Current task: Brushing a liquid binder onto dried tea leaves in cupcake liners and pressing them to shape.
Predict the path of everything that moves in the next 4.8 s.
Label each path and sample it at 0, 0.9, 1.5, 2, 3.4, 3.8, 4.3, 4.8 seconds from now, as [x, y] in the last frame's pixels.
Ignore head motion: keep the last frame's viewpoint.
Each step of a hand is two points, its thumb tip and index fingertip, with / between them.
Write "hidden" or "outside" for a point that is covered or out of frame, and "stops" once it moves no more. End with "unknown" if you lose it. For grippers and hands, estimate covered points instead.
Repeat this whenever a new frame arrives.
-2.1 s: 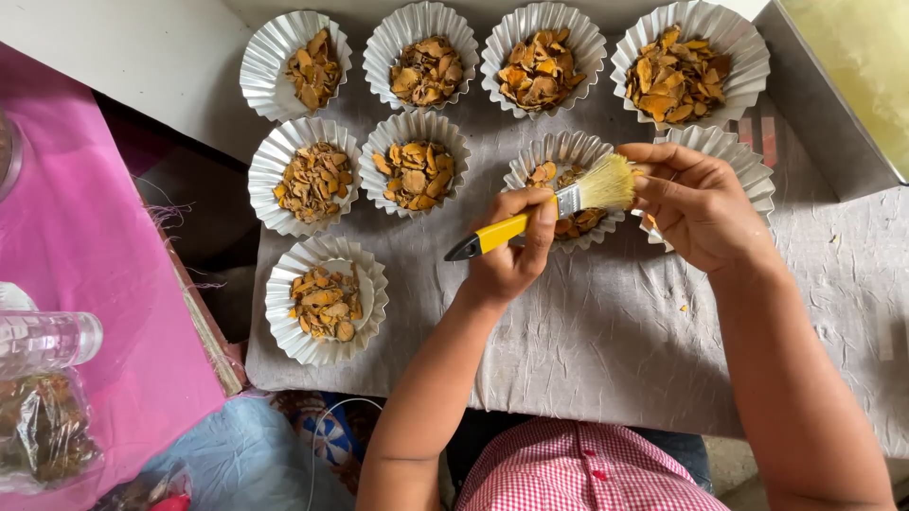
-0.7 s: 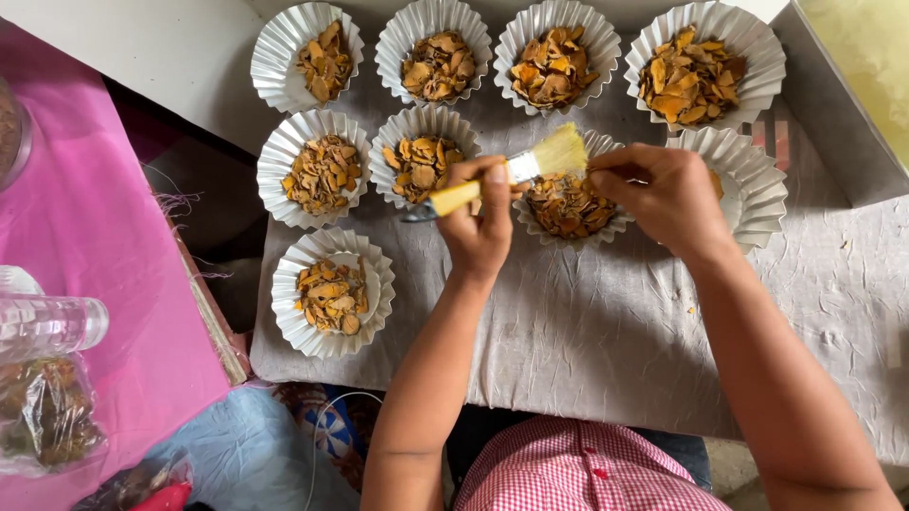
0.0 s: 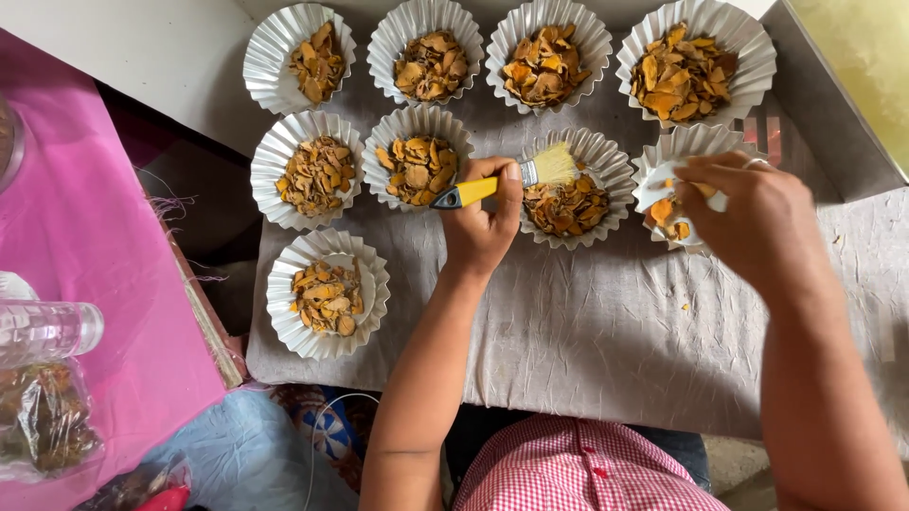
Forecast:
yellow-handled paintbrush: [504, 180] [530, 201] [504, 187] [500, 188] [501, 181] [490, 180] [487, 184] [505, 200]
dried orange-brown slices: [567, 204] [567, 204] [567, 204] [567, 204] [567, 204] [567, 204] [567, 204] [600, 172]
left hand: [514, 172]/[514, 166] [539, 192]/[536, 188] [512, 181]/[508, 169] [507, 177]/[507, 171] [512, 172]/[512, 169] [493, 167]/[500, 171] [490, 167]/[495, 172] [510, 199]/[512, 192]
right hand: [683, 186]/[675, 168] [590, 185]/[593, 168] [618, 198]/[614, 161] [568, 198]/[570, 173] [711, 212]/[714, 182] [592, 213]/[589, 187] [579, 193]/[576, 181] [605, 169]/[601, 162]

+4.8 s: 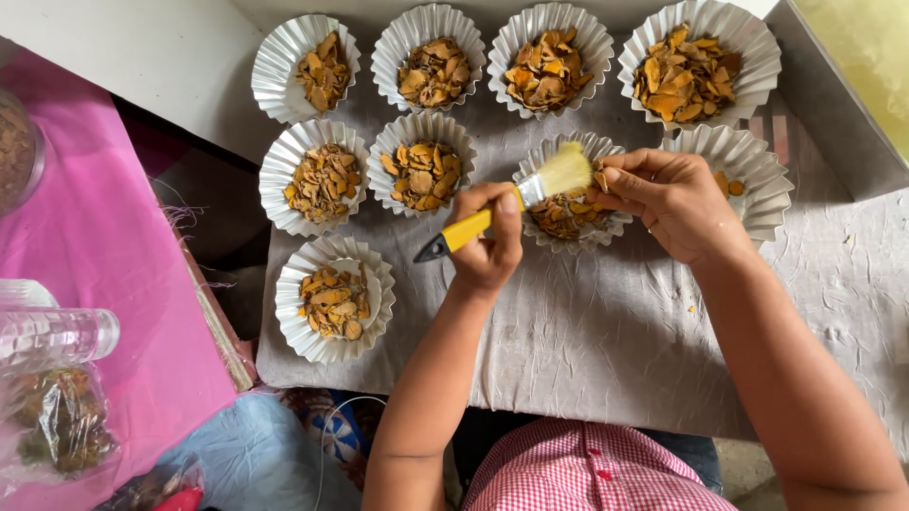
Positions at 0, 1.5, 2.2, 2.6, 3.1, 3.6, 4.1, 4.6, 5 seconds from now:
yellow-handled paintbrush: [507, 204] [503, 195] [510, 197] [503, 191] [535, 206] [516, 193] [505, 193] stops
dried orange-brown slices: [601, 176] [561, 213] [561, 213] [561, 213] [602, 168] [567, 212] [567, 212] [559, 206] [566, 201]
left hand: [512, 203]/[514, 196] [514, 184]/[514, 176] [519, 191]/[516, 179] [511, 187]/[509, 176] [547, 206]/[545, 198] [524, 184]/[524, 178] [513, 181]/[511, 174] stops
right hand: [608, 172]/[603, 165] [582, 188]/[578, 177] [673, 198]/[669, 182] [564, 227]/[563, 211] [611, 175]/[592, 163] [667, 206]/[674, 166] [599, 217]/[603, 199] [575, 218]/[586, 217] [586, 213]/[594, 210]

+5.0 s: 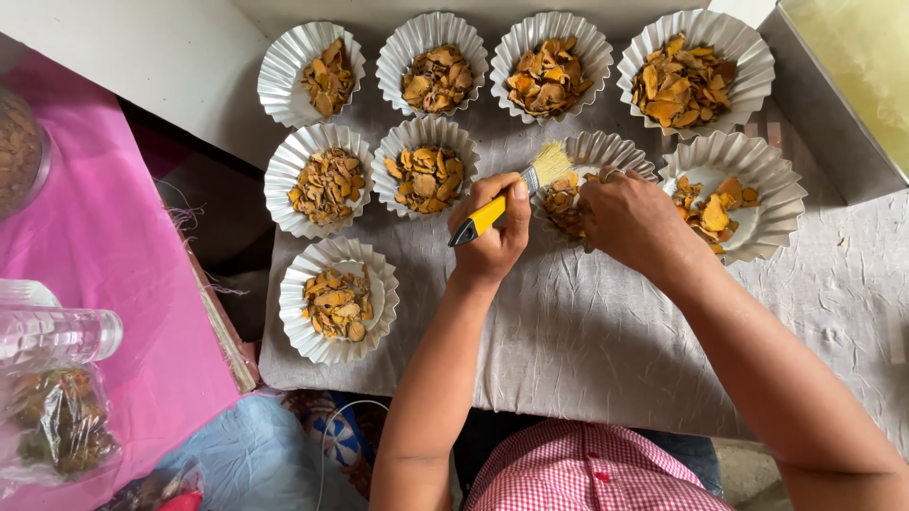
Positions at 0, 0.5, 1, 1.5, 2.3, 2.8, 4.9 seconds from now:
dried orange-brown slices: [567, 206] [602, 176] [670, 176] [585, 209] [595, 187] [614, 172] [599, 213]
left hand: [519, 188]/[516, 179] [531, 196]/[532, 190] [524, 192]/[522, 184] [519, 189]/[516, 179] [518, 191]/[517, 182] [529, 191]/[530, 188] [538, 195]/[537, 195]
right hand: [586, 217]/[595, 215] [598, 188]/[597, 176] [688, 194]/[684, 168] [599, 214]/[600, 179] [600, 188]/[598, 177] [616, 173]/[614, 166] unknown

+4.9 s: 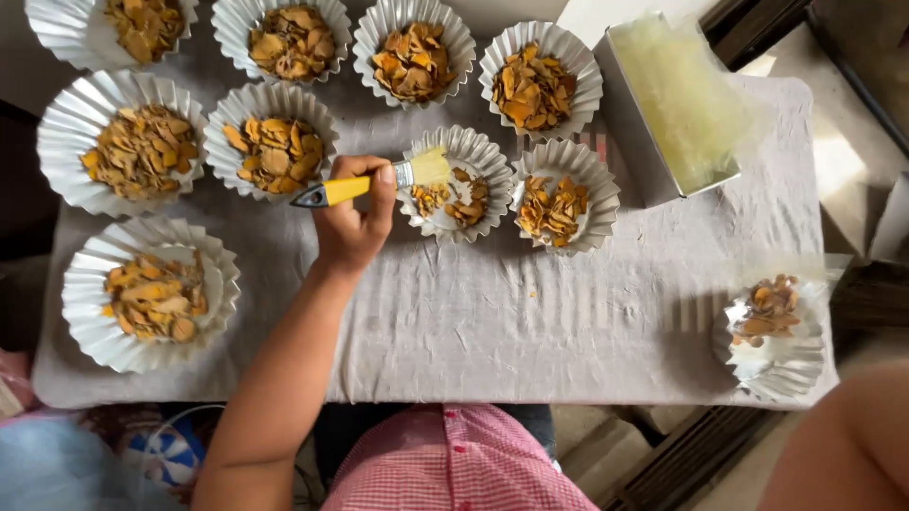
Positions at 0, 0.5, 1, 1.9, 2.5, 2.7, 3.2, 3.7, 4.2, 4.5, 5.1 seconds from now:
yellow-handled paintbrush: [372, 182] [379, 181] [364, 169] [354, 165] [403, 185] [376, 175] [363, 194] [388, 187] [384, 177] [386, 175] [382, 186]
dried orange-brown slices: [453, 199] [453, 199] [453, 199] [425, 183] [448, 191] [452, 181] [463, 169] [560, 182] [450, 204] [442, 180] [471, 160]
left hand: [392, 172]/[393, 172] [391, 171]/[394, 169] [368, 168]/[376, 146] [358, 158]/[368, 148] [432, 182]/[416, 173] [401, 171]/[400, 159] [394, 190]/[388, 173] [411, 181]/[405, 165] [409, 168]/[401, 151] [408, 166]/[402, 149] [405, 179]/[401, 161]

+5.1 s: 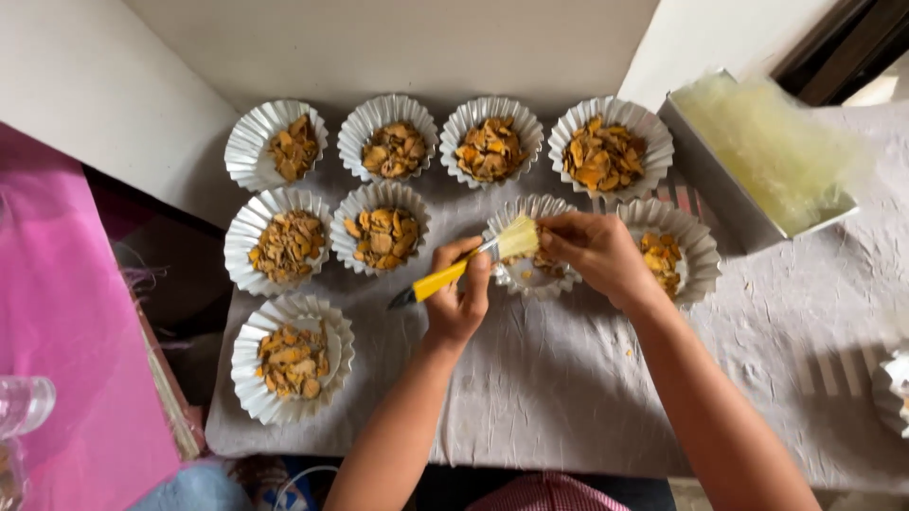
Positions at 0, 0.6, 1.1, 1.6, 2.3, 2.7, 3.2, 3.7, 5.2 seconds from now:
yellow-handled paintbrush: [464, 265] [471, 263] [486, 261] [453, 251] [440, 252] [442, 272] [428, 263] [454, 258] [441, 253]
fluted metal tin: [535, 244] [535, 244] [535, 244] [518, 284] [519, 282] [513, 286] [513, 282] [519, 281] [526, 279]
dried orange-brown slices: [541, 234] [594, 234] [629, 260] [501, 290] [494, 286] [537, 266] [540, 261] [626, 262] [488, 287]
left hand: [483, 258]/[479, 243] [490, 256]/[487, 242] [504, 257]/[507, 235] [468, 244]/[472, 233] [452, 241]/[455, 225] [454, 259]/[470, 257] [441, 251]/[454, 249] [468, 251]/[475, 252] [452, 243]/[459, 243]
right hand: [537, 239]/[534, 223] [591, 233]/[590, 214] [603, 255]/[610, 246] [585, 270]/[592, 267] [507, 289]/[506, 287] [529, 263]/[523, 252] [550, 257]/[546, 245] [612, 254]/[611, 247] [492, 292]/[489, 289]

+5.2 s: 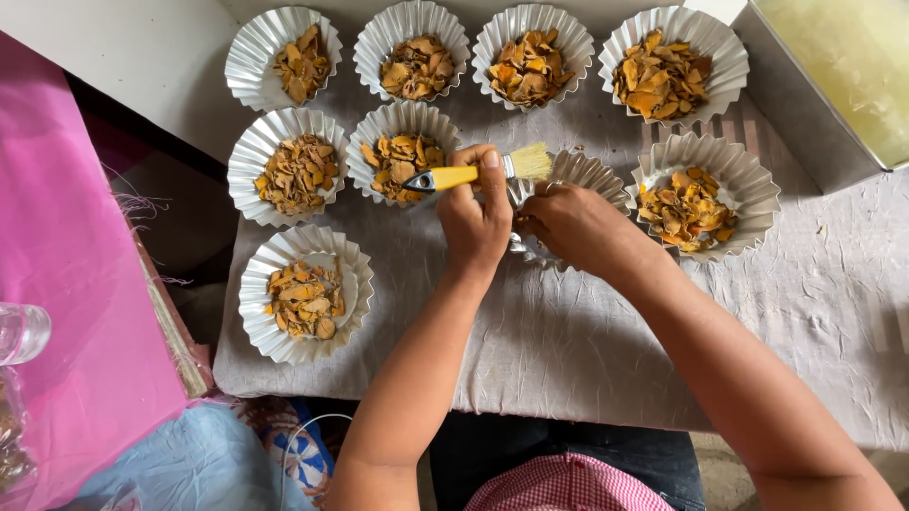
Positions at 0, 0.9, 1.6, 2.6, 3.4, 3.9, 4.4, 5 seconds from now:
yellow-handled paintbrush: [477, 172] [462, 177] [479, 173] [466, 168] [505, 180] [504, 176] [477, 165] [464, 162]
dried orange-brown slices: [523, 220] [585, 184] hidden [691, 206] stops
left hand: [491, 158]/[497, 161] [474, 164]/[490, 167] [493, 160]/[505, 168] [477, 154]/[488, 158] [525, 172]/[523, 185] [522, 163]/[523, 176] [491, 151]/[499, 164] [475, 144]/[489, 154]
right hand: [527, 226]/[523, 223] [591, 175]/[588, 172] [618, 201]/[607, 172] [542, 224]/[543, 222] [720, 206]/[710, 195] [586, 231]/[584, 224] [557, 245]/[559, 227] [546, 212]/[542, 204]

